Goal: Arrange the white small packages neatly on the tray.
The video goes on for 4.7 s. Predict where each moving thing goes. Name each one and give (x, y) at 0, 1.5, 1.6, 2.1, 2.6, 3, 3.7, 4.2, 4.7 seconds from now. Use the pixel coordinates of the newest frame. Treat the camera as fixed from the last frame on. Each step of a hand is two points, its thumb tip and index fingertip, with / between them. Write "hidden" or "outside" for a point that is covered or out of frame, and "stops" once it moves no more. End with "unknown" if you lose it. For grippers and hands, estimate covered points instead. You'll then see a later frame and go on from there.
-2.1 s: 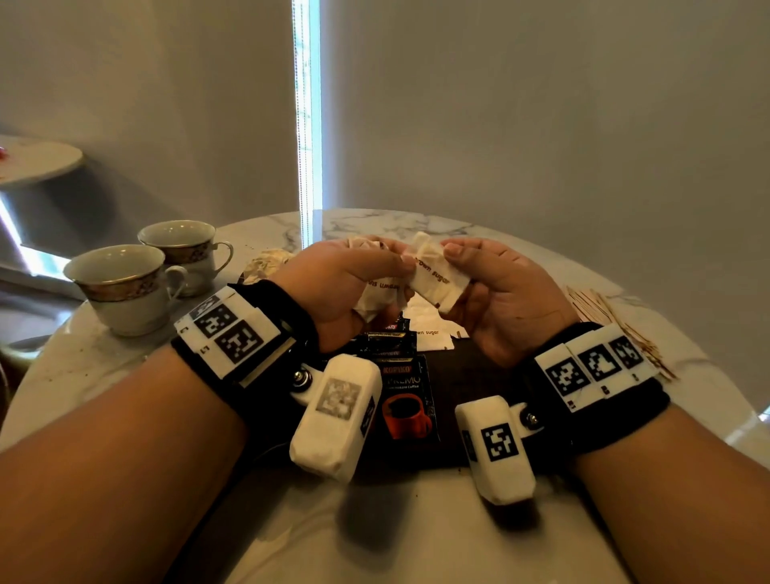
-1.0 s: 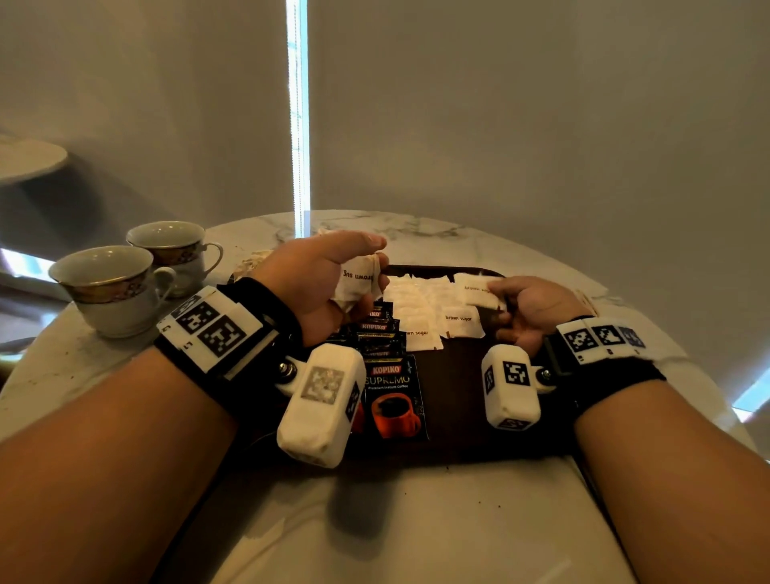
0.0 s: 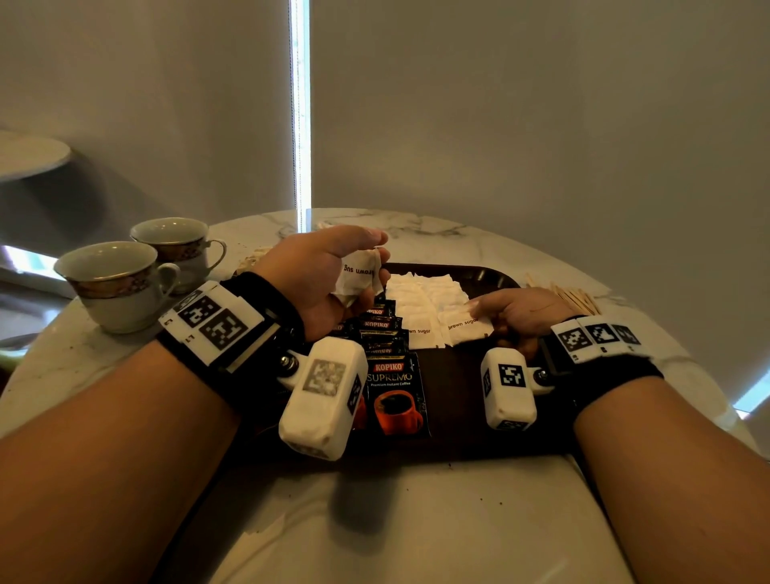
white brown-sugar packet: hidden hidden hidden (371, 266) (408, 249) (418, 251) (433, 280) (452, 275) (432, 330)
white brown-sugar packet: (357, 276) (357, 274) (358, 273) (359, 281) (362, 284) (365, 285) (370, 291) (357, 274) (353, 270)
left hand: (381, 237)/(388, 240) (380, 237)/(385, 240) (379, 238)/(385, 240) (362, 260)/(395, 241) (393, 252)/(401, 238) (395, 256)/(395, 251) (406, 267)/(404, 255) (377, 236)/(389, 237) (363, 234)/(385, 233)
right hand: (474, 310)/(470, 315) (484, 256)/(473, 275) (482, 252)/(469, 273) (507, 232)/(493, 242) (413, 274)/(425, 271) (429, 260)/(429, 262) (428, 257)/(427, 255) (458, 275)/(461, 277) (442, 314)/(447, 323)

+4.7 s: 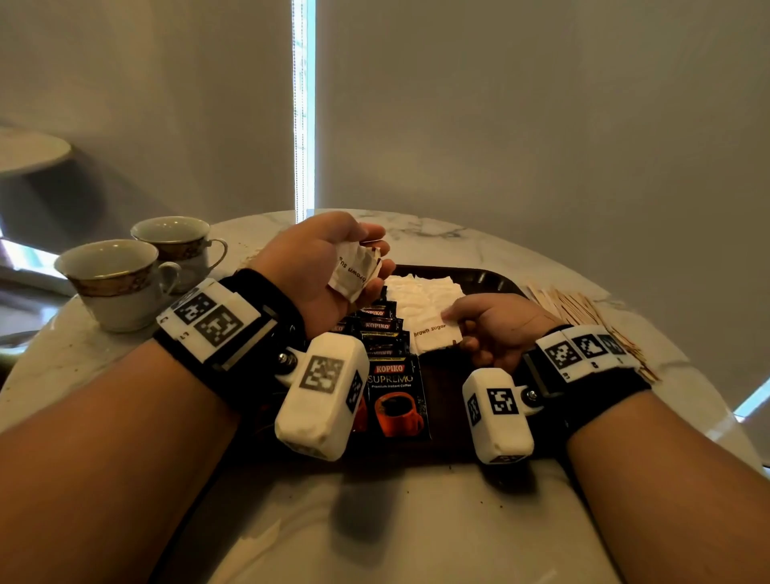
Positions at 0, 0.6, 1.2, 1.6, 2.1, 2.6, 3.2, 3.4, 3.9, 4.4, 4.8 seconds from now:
white brown-sugar packet: hidden hidden hidden hidden (359, 273) (385, 283) (415, 275) (434, 276) (421, 265) (424, 277) (465, 251)
white brown-sugar packet: (355, 271) (354, 269) (354, 271) (354, 270) hidden hidden (370, 283) (367, 279) (373, 285) (369, 287) (363, 280)
left hand: (365, 235)/(387, 235) (365, 235)/(389, 234) (365, 237)/(388, 237) (365, 236)/(388, 236) (363, 247)/(389, 241) (385, 273)/(404, 251) (400, 257)/(404, 255) (388, 260)/(397, 250) (401, 267)/(413, 262) (400, 257)/(404, 259) (396, 251)/(397, 256)
right hand: (443, 316)/(448, 325) (437, 331)/(433, 326) (437, 302)/(440, 320) (436, 300)/(435, 325) (433, 300)/(432, 325) (449, 255)/(440, 272) (426, 277)/(430, 275) (443, 269)/(441, 258) (424, 274)/(428, 262) (434, 258)/(429, 263) (485, 236)/(468, 241)

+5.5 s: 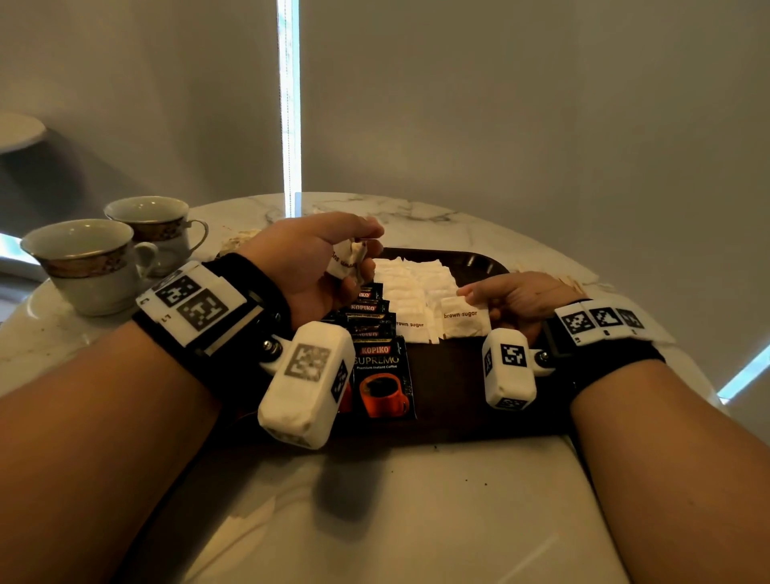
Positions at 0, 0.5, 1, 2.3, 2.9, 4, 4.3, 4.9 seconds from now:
white brown-sugar packet: hidden hidden hidden (395, 240) (403, 269) (403, 260) (419, 259) (425, 311)
white brown-sugar packet: (345, 258) (346, 258) (344, 256) (334, 220) (352, 235) (342, 224) (349, 249) (336, 237)
left hand: (377, 226)/(381, 235) (378, 228)/(381, 234) (375, 229)/(380, 234) (381, 244)/(384, 223) (399, 255)/(408, 247) (390, 248)/(390, 243) (373, 220)/(387, 236) (351, 220)/(376, 227)
right hand: (470, 304)/(458, 302) (469, 309)/(459, 295) (467, 303)/(462, 299) (421, 252)/(420, 254) (426, 257)/(419, 245) (413, 257)/(416, 251) (431, 246)/(431, 245) (443, 299)/(429, 302)

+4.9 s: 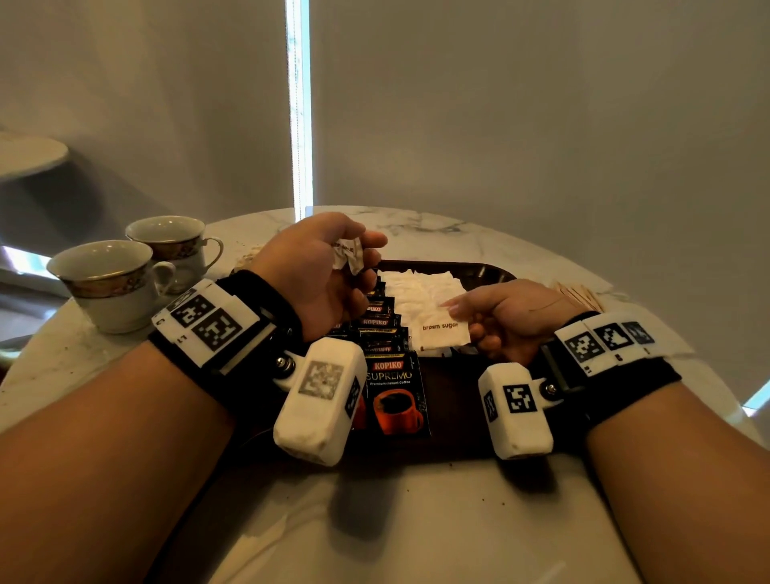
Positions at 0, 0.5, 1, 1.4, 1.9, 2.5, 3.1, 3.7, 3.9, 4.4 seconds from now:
white brown-sugar packet: (438, 328) (430, 343) stops
white brown-sugar packet: (348, 254) (348, 255) (350, 256) (351, 250) (354, 254) (406, 262) (415, 270) (408, 290) (411, 283) (437, 275)
left hand: (362, 236)/(387, 244) (363, 237)/(388, 244) (365, 239)/(390, 245) (356, 231)/(392, 245) (351, 235)/(400, 248) (410, 261)/(406, 256) (418, 284)/(417, 271) (411, 267)/(412, 257) (404, 243)/(402, 255) (406, 260)/(403, 261)
right hand: (455, 312)/(441, 315) (443, 324)/(425, 330) (443, 320)/(430, 324) (439, 296)/(432, 307) (432, 310)/(420, 323) (423, 262)/(420, 264) (430, 258)/(430, 257) (423, 271)/(425, 272) (429, 265)/(425, 263) (450, 252)/(445, 242)

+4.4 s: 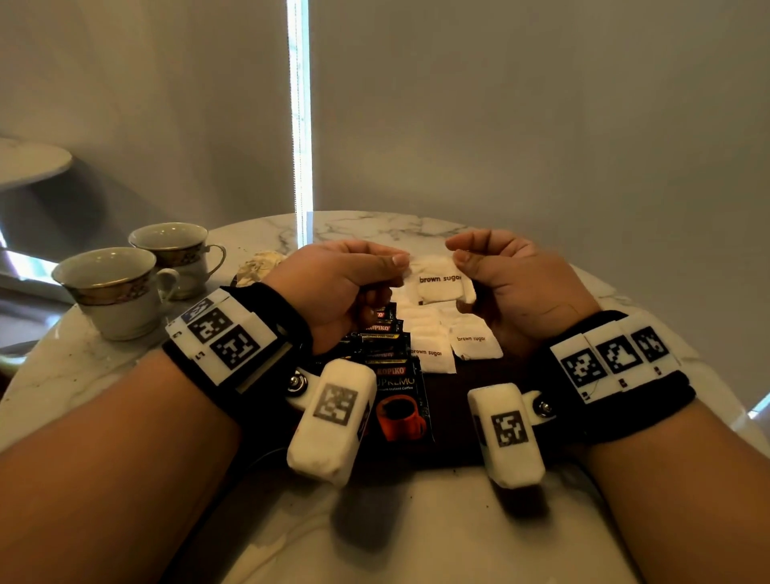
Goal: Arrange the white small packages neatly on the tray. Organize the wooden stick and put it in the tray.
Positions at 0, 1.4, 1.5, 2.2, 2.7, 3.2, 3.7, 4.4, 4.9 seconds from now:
white brown-sugar packet: (439, 281) (477, 356) stops
left hand: (409, 266)/(405, 267) (395, 255)/(397, 257) (394, 253)/(397, 256) (391, 246)/(394, 249) (387, 243)/(389, 246) (374, 240)/(379, 243) (369, 239)/(373, 244) stops
right hand: (452, 257)/(447, 248) (492, 302)/(493, 312) (483, 299)/(481, 320) (484, 278)/(475, 315) (487, 261)/(473, 299) (435, 237)/(454, 287) (426, 229)/(444, 271) (568, 297)/(621, 297) (554, 331)/(598, 311)

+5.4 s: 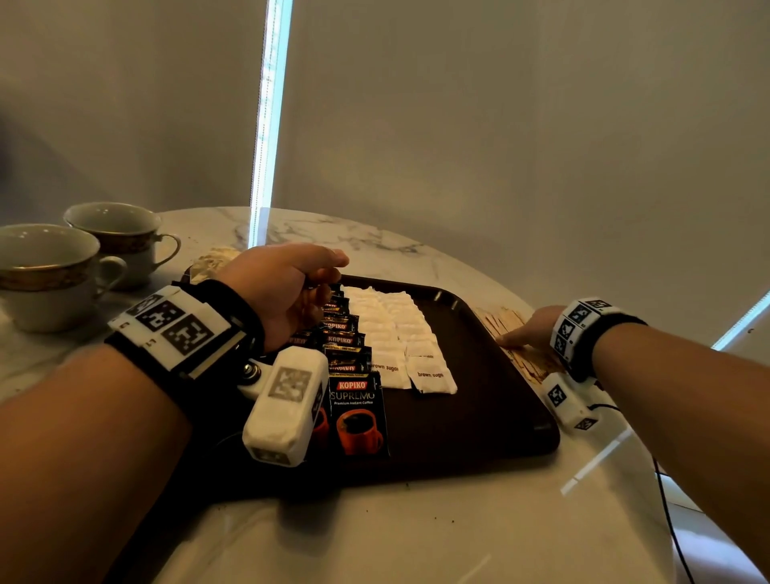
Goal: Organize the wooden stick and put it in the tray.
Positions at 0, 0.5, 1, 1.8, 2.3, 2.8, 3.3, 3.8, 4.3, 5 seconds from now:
bundle of wooden stir sticks: (520, 342) (529, 326) (531, 332) (486, 273) (354, 282) (343, 256) (311, 229) (346, 235) (422, 312) (441, 283)
left hand: (341, 257)/(347, 262) (342, 258)/(348, 264) (342, 256)/(348, 263) (357, 243)/(346, 251) (376, 234)/(385, 261) (385, 243)/(368, 244) (352, 181)/(337, 205) (410, 244)/(388, 256) (448, 361)/(432, 354) (438, 314)/(433, 315)
right hand: (493, 340)/(530, 341) (516, 331)/(534, 331) (522, 341)/(536, 336) (469, 281)/(467, 270) (345, 297)/(324, 281) (354, 338)/(361, 325) (465, 232)/(363, 288) (465, 234)/(352, 257) (390, 279)/(394, 296) (418, 247)/(402, 280)

